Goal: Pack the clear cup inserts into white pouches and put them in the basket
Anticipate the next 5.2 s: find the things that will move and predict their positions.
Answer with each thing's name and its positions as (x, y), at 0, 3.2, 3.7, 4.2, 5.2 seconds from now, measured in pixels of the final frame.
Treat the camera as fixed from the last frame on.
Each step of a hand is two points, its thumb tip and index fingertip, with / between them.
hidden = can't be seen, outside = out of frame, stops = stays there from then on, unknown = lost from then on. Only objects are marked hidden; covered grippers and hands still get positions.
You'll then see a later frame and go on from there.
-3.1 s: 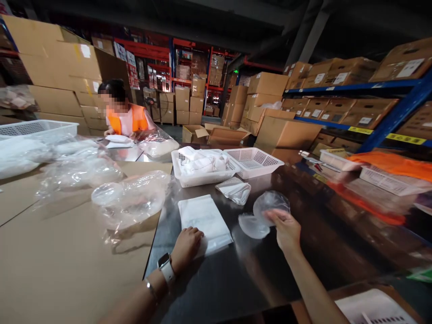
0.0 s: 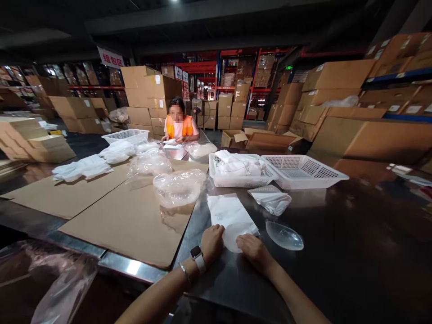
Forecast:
white pouch: (232, 219) (224, 235) (223, 244) (230, 235) (237, 205)
left hand: (219, 234)/(223, 235) (214, 251)/(212, 265) (198, 254)/(197, 252) (212, 253)/(224, 251) (225, 207)/(224, 212)
right hand: (242, 244)/(236, 245) (245, 268)/(241, 274) unknown

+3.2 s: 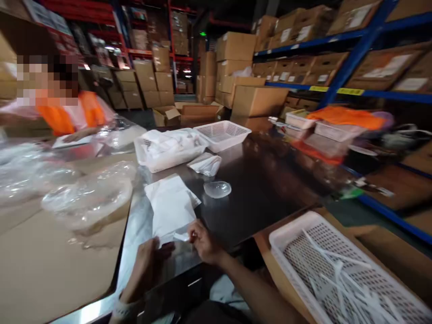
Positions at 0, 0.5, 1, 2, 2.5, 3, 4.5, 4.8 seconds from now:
white pouch: (173, 213) (174, 222) (179, 211) (177, 182) (197, 260) (193, 224) (192, 235) (192, 236)
left hand: (164, 234)/(166, 247) (148, 247)/(148, 246) (163, 237)/(175, 228) (160, 190)/(163, 194) (168, 289)/(179, 279) (169, 245)/(178, 239) (162, 237)/(168, 251) (162, 238)/(169, 249)

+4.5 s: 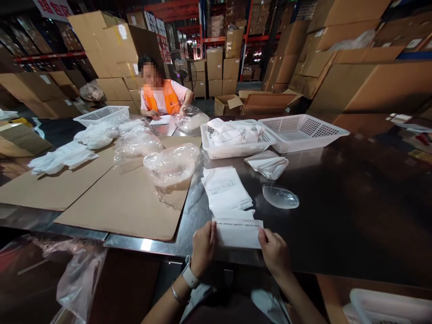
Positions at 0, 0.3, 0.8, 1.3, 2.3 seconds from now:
white pouch: (238, 233) (237, 233) (237, 231) (235, 223) (241, 208)
left hand: (214, 222)/(215, 236) (212, 222)/(215, 234) (212, 221)/(210, 223) (232, 238)/(229, 214) (230, 233)/(218, 210)
right hand: (260, 229)/(260, 240) (258, 228)/(260, 239) (257, 224)/(261, 221) (236, 233)/(239, 211) (240, 202)/(238, 205)

